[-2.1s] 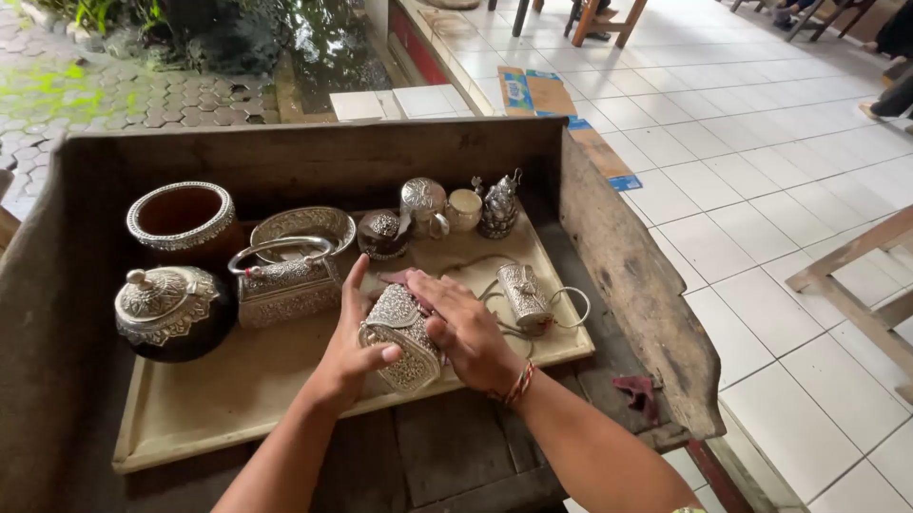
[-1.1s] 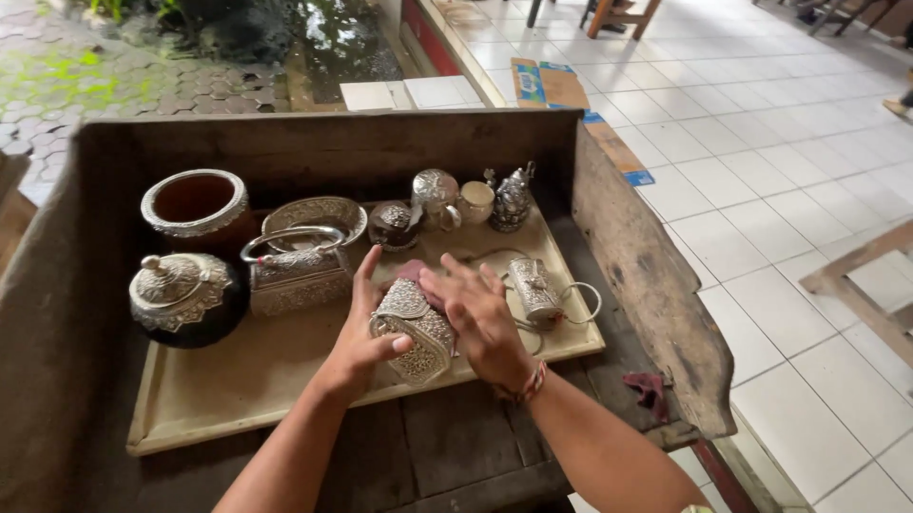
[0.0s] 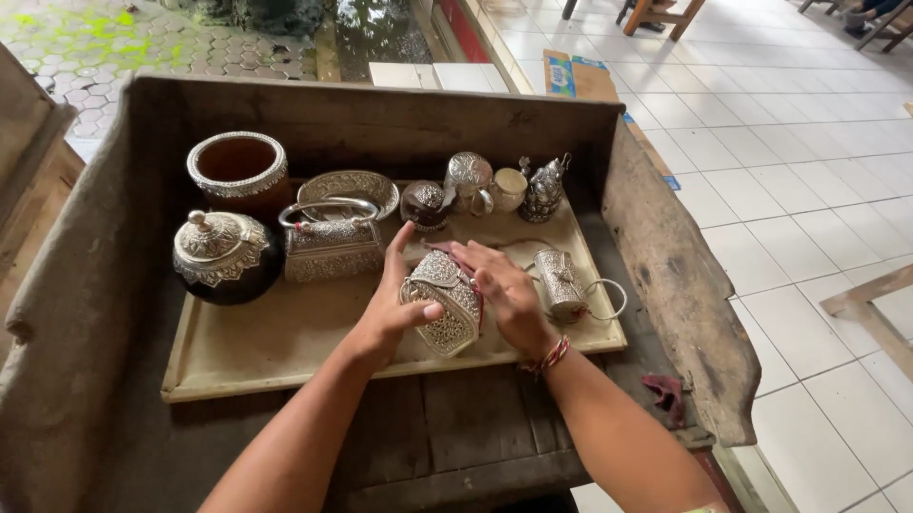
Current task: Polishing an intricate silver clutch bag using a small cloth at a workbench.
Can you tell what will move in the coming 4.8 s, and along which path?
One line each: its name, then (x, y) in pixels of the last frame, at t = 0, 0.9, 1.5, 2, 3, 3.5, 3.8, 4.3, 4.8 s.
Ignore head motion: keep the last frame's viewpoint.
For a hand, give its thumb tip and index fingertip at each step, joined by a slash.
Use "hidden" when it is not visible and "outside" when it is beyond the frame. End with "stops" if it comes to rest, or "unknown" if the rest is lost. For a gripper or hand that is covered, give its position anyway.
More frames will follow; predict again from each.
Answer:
small maroon polishing cloth: (451, 252) (426, 267) (448, 250) (434, 265) (452, 249) (433, 266) (422, 278) (439, 254) (428, 272)
left hand: (453, 322)/(420, 224) (452, 330)/(419, 226) (449, 324)/(411, 224) (454, 325)/(417, 222) (451, 328)/(417, 222) (448, 332)/(411, 223) (454, 341)/(419, 224) (448, 331)/(413, 225) (457, 342)/(417, 224)
right hand: (484, 273)/(452, 252) (481, 330)/(438, 272) (481, 289)/(453, 253) (485, 345)/(439, 276) (479, 286)/(455, 255) (486, 319)/(438, 272) (488, 346)/(434, 280) (472, 296)/(448, 255) (488, 336)/(439, 277)

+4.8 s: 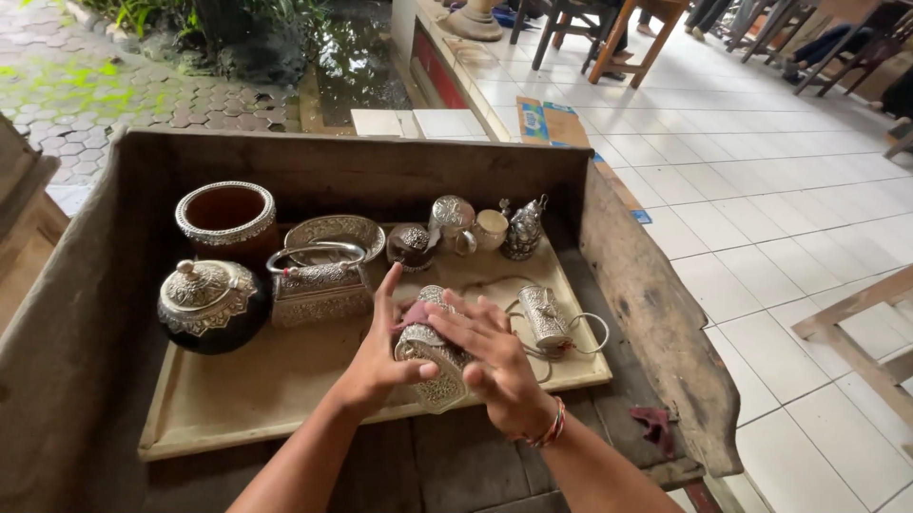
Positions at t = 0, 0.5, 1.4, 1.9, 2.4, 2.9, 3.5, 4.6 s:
small maroon polishing cloth: (415, 312) (420, 300) (418, 318) (430, 296) (422, 298) (415, 306) (418, 291) (429, 284)
right hand: (476, 373)/(426, 316) (467, 315)/(435, 294) (490, 351)/(433, 323) (473, 324)/(437, 294) (465, 333)/(430, 293) (474, 346)/(427, 303) (470, 317)/(437, 293) (479, 303)/(442, 284)

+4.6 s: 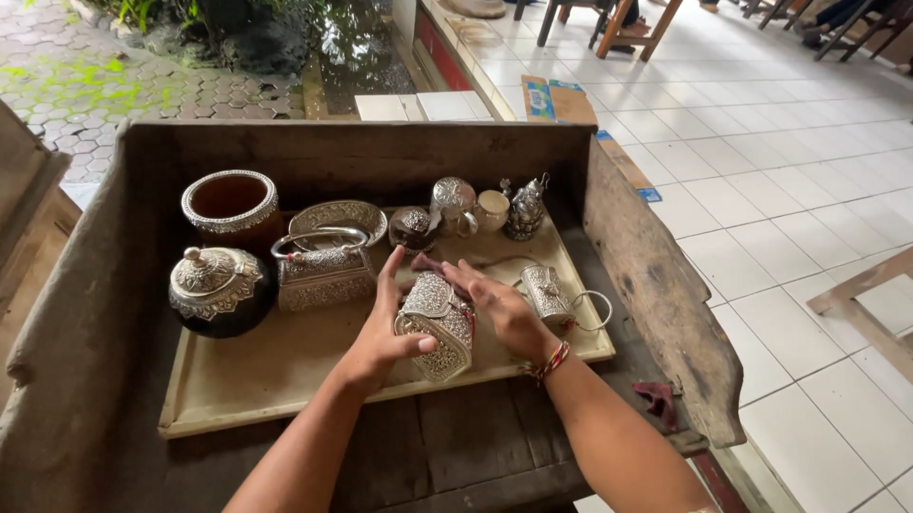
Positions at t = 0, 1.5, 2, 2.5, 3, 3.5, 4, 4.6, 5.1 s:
small maroon polishing cloth: (429, 265) (433, 269) (409, 286) (426, 272) (433, 274) (431, 300) (443, 289) (438, 305) (447, 279)
left hand: (448, 357)/(410, 250) (452, 363)/(414, 249) (447, 360)/(404, 248) (445, 362)/(407, 252) (452, 367)/(417, 245) (448, 376)/(413, 254) (447, 370)/(413, 250) (438, 359)/(406, 248) (442, 359)/(410, 249)
right hand: (479, 282)/(443, 265) (465, 294)/(442, 275) (471, 350)/(462, 262) (469, 305)/(447, 270) (460, 305)/(440, 292) (459, 312)/(445, 302) (459, 300)/(451, 280) (457, 333)/(436, 305) (457, 303)/(441, 278)

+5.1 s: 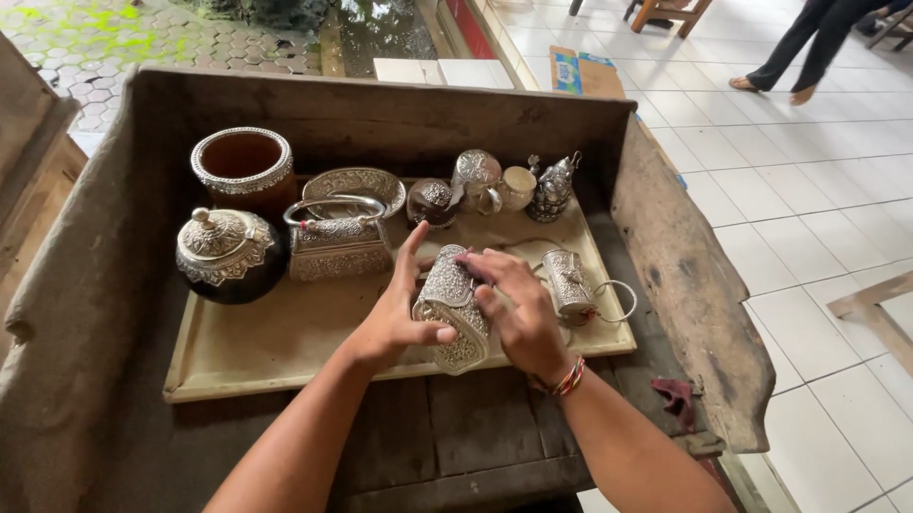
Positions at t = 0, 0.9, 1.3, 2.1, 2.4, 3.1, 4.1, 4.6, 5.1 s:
ornate silver clutch bag: (451, 309) (452, 306) (451, 306) (455, 315) (458, 319) (465, 331) (454, 335) (467, 341) (477, 332)
small maroon polishing cloth: (469, 261) (456, 259) (460, 252) (453, 257) (442, 256) (455, 257) (441, 315) (467, 293) (473, 314)
left hand: (461, 345)/(431, 225) (461, 351)/(431, 222) (462, 349)/(426, 224) (463, 356)/(426, 220) (467, 360)/(430, 221) (477, 386)/(445, 229) (456, 380)/(444, 234) (475, 400)/(464, 247) (483, 404)/(463, 246)
right hand: (479, 288)/(463, 259) (483, 303)/(449, 259) (487, 279)/(460, 250) (496, 294)/(454, 256) (488, 282)/(450, 260) (483, 290)/(465, 253) (491, 342)/(448, 318) (503, 313)/(475, 285) (511, 372)/(473, 324)

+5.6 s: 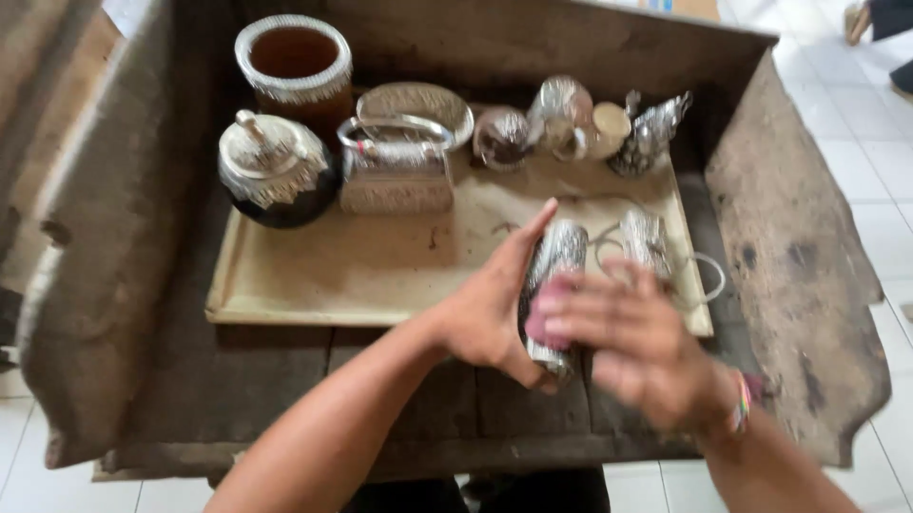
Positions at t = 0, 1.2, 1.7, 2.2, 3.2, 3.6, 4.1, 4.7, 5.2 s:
ornate silver clutch bag: (553, 296) (561, 298) (540, 274) (540, 285) (530, 261) (535, 260) (531, 261) (511, 256) (510, 253)
small maroon polishing cloth: (551, 309) (567, 238) (559, 249) (562, 245) (587, 221) (568, 213) (516, 248) (541, 214) (499, 232)
left hand: (549, 378)/(547, 200) (580, 378)/(544, 200) (583, 348)/(523, 198) (518, 241)/(477, 178) (527, 281)/(499, 236) (539, 282)/(499, 251) (485, 241)/(486, 246) (474, 238)/(485, 222) (476, 234)/(485, 209)
right hand: (595, 365)/(547, 331) (600, 310)/(569, 242) (556, 345)/(558, 250) (560, 313)/(564, 245) (583, 264)/(591, 228) (573, 258)/(584, 208) (524, 311)/(522, 256) (547, 270)/(550, 212) (507, 309)/(508, 238)

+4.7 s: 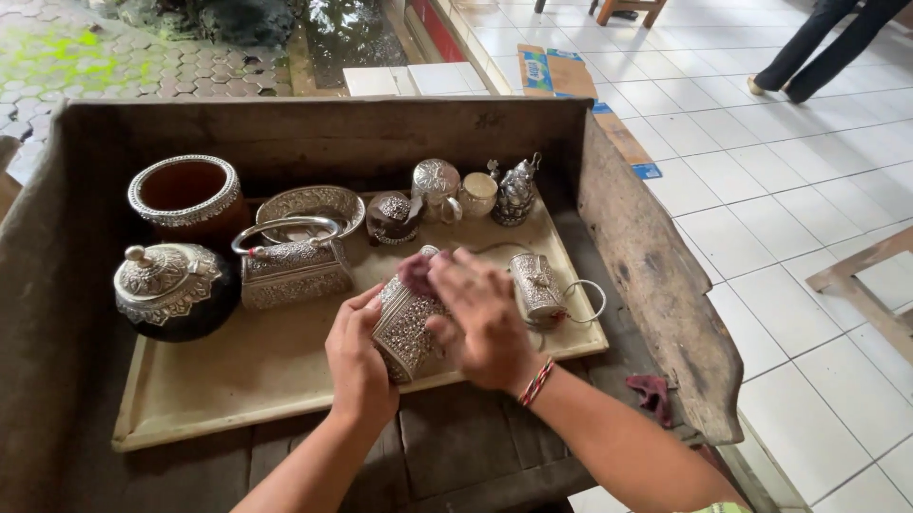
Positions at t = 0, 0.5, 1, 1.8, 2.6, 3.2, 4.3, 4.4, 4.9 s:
small maroon polishing cloth: (419, 274) (386, 297) (416, 271) (404, 273) (427, 271) (425, 270) (454, 253) (454, 258) (426, 284)
left hand: (373, 306)/(384, 290) (370, 302)/(380, 278) (373, 299)/(382, 275) (365, 292)/(378, 275) (368, 292)/(382, 273) (370, 290)/(382, 272) stops
right hand: (433, 321)/(430, 270) (405, 364)/(398, 300) (419, 334)/(428, 273) (417, 352)/(411, 280) (449, 291)/(443, 290) (451, 284)/(446, 284) (465, 268)/(468, 267) (460, 272)/(465, 276) (430, 305)/(430, 305)

